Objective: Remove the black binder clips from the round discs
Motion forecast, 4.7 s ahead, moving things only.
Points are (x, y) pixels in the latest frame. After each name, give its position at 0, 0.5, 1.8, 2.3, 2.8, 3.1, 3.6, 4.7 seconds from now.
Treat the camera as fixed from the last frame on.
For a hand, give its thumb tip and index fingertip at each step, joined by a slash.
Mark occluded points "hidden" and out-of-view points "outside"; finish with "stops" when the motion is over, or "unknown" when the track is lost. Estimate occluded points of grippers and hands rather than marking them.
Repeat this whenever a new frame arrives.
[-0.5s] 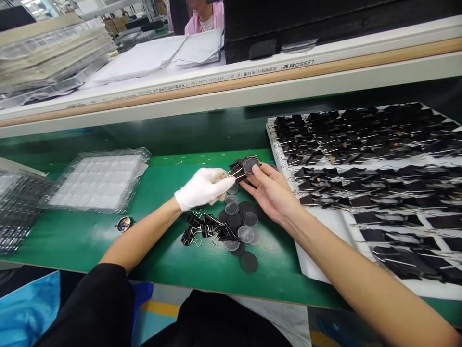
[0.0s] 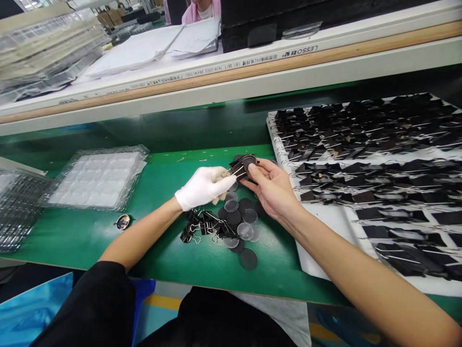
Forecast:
round case with dark disc covers: (248, 163) (256, 159) (236, 179) (254, 168) (255, 180) (254, 178) (240, 172) (243, 181)
black binder clip: (238, 169) (253, 173) (235, 194) (265, 166) (269, 179) (267, 177) (252, 170) (256, 180)
black binder clip: (197, 201) (198, 200) (229, 171) (229, 170) (240, 184) (241, 181) (230, 173) (231, 182)
left hand: (237, 179)/(228, 188) (203, 197)/(186, 195) (232, 180)/(209, 185) (227, 175)/(210, 185) (233, 193)/(216, 198) (232, 184)/(222, 191) (232, 173)/(227, 183) (233, 187)/(232, 191)
right hand: (248, 163)/(250, 162) (256, 156)/(257, 160) (236, 181)/(233, 176) (246, 166)/(249, 160) (248, 188)/(247, 182) (247, 183)/(246, 178) (241, 186)/(253, 141) (238, 181)/(246, 176)

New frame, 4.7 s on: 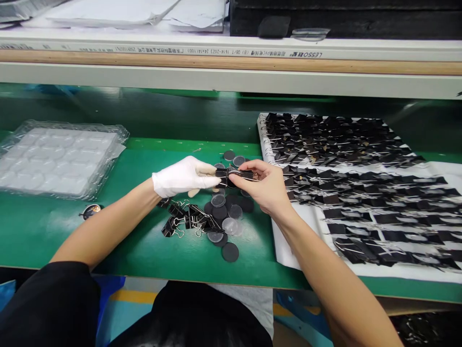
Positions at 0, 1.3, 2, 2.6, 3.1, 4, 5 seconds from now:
round case with dark disc covers: (233, 176) (308, 203) (309, 207) hidden hidden hidden hidden
round case with dark disc covers: (91, 212) (91, 212) (91, 212) (91, 212) (121, 209) (221, 174) (223, 178)
black binder clip: (246, 176) (328, 204) hidden hidden hidden hidden hidden
black binder clip: (222, 176) (289, 201) (293, 209) hidden hidden hidden hidden
left hand: (223, 182)/(221, 186) (220, 173)/(224, 177) (204, 175)/(210, 171) (77, 207)/(55, 196) (132, 210)/(118, 192) (219, 184)/(225, 152) (215, 149)/(214, 162)
right hand: (229, 177)/(237, 172) (306, 208)/(308, 200) (304, 209)/(304, 200) (252, 174)/(248, 173) (219, 186)/(215, 171) (220, 172)/(223, 163) (222, 182)/(228, 171)

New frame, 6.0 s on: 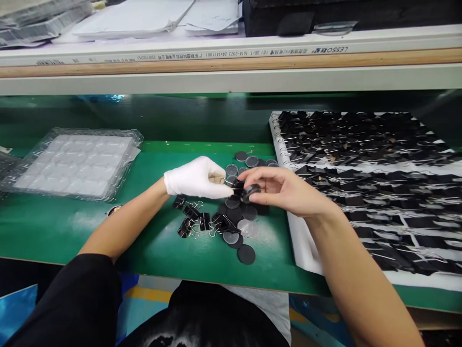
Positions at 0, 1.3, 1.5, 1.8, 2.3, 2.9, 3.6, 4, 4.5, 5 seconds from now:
round case with dark disc covers: (250, 193) (264, 175) (265, 170) (258, 201) (259, 177) (256, 175) (264, 164) (263, 164) (248, 168) (251, 170)
black binder clip: (238, 188) (253, 166) (273, 156) (265, 187) (263, 159) (262, 162) (278, 155) (274, 158) (261, 171) (262, 171)
black binder clip: hidden hidden (235, 225) (234, 189) (244, 163) (242, 168) (249, 168) (249, 169) (233, 164) (237, 167)
left hand: (227, 191)/(207, 186) (237, 200)/(222, 198) (234, 232)/(226, 222) (239, 184)/(225, 189) (239, 170)/(228, 171) (241, 177)/(219, 184) (246, 178)/(231, 193) (247, 180)/(232, 190) (235, 155)/(232, 169) (233, 165)/(236, 167)
right hand: (250, 201)/(247, 189) (258, 179)/(256, 160) (266, 169)/(263, 155) (256, 207)/(247, 185) (256, 172)/(250, 165) (252, 174)/(253, 164) (261, 161)/(271, 157) (256, 165)/(267, 161) (253, 194)/(253, 145) (249, 174)/(249, 165)

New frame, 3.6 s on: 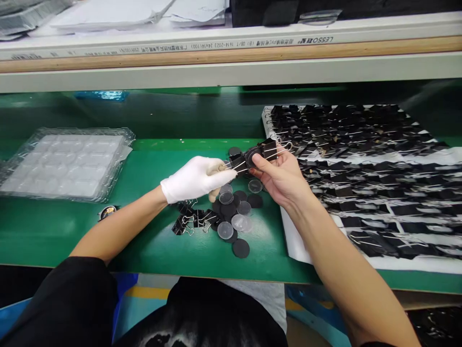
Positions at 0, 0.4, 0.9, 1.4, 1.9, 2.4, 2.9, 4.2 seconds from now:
round case with dark disc covers: (253, 158) (252, 159) (237, 162) (241, 165) (296, 182) (326, 223) (323, 216) hidden
round case with dark disc covers: (108, 212) (108, 212) (108, 212) (108, 212) (108, 212) (108, 212) (108, 212) (137, 211)
black binder clip: (268, 149) (264, 152) (252, 166) (253, 166) (319, 185) (344, 225) hidden hidden
black binder clip: (240, 163) (240, 164) (224, 160) (229, 163) (278, 178) (306, 224) (304, 215) hidden
left hand: (237, 173)/(223, 189) (238, 175)/(225, 186) (226, 150)/(224, 164) (225, 160)/(228, 163) (224, 148)/(230, 146) (232, 161)/(234, 162) (231, 166)/(233, 165) (146, 213)/(138, 192)
right hand: (250, 156)/(261, 151) (246, 159)/(258, 156) (244, 188)/(244, 140) (240, 169)/(241, 160) (300, 195)/(302, 184) (330, 224)/(327, 221) (330, 219)/(326, 214) (225, 205)/(221, 197)

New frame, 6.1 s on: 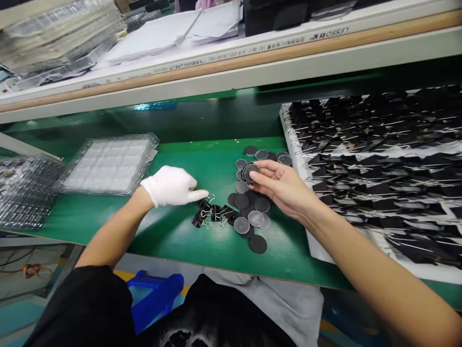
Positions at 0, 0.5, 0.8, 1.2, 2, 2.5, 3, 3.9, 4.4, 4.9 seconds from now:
round case with dark disc covers: (251, 173) (250, 175) (243, 177) (239, 180) (247, 169) (252, 171) (242, 174) (218, 171) (215, 171) (213, 172)
black binder clip: hidden (232, 167) (241, 176) (241, 179) (210, 174) (208, 175) (208, 175) (211, 175) (211, 171) (213, 172)
black binder clip: hidden hidden hidden hidden (204, 204) (204, 204) (204, 204) (204, 204) (204, 204) (228, 159)
left hand: (205, 190)/(181, 192) (220, 160)/(213, 175) (228, 172)/(224, 185) (235, 185)/(223, 186) (207, 165)/(189, 178) (218, 140)/(214, 145) (209, 142)/(208, 146) (211, 142)/(208, 145) (213, 170)/(214, 153) (213, 179)/(215, 167)
right hand: (247, 172)/(250, 166) (248, 176)/(244, 169) (240, 180)/(240, 175) (238, 183)/(238, 177) (244, 171)/(246, 162) (243, 179)/(243, 164) (237, 188)/(232, 171) (216, 179)/(216, 172) (205, 195)/(209, 199) (229, 150)/(233, 158)

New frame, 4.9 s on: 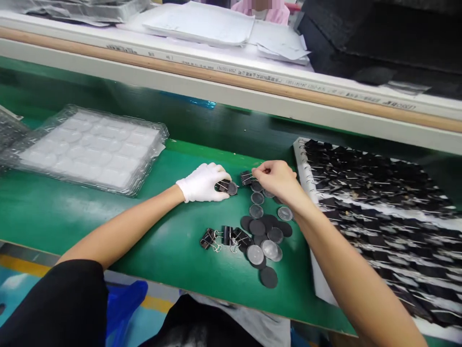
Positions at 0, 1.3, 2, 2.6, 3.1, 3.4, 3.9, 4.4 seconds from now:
round case with dark disc covers: (231, 188) (229, 179) (230, 178) (230, 186) (228, 190) (231, 188) stops
black binder clip: (247, 178) (238, 181) (238, 179) (240, 187) (238, 191) (240, 189) stops
left hand: (226, 194)/(228, 181) (229, 187)/(223, 174) (232, 187)/(226, 174) (221, 175)/(218, 175) (221, 176)/(220, 171) (228, 174)/(213, 187) (219, 179)/(218, 172) (224, 172)/(212, 184)
right hand: (253, 170)/(254, 179) (240, 149)/(237, 150) (238, 146)/(238, 148) (238, 187)/(234, 185) (237, 189)/(233, 187) (238, 189)/(234, 186) stops

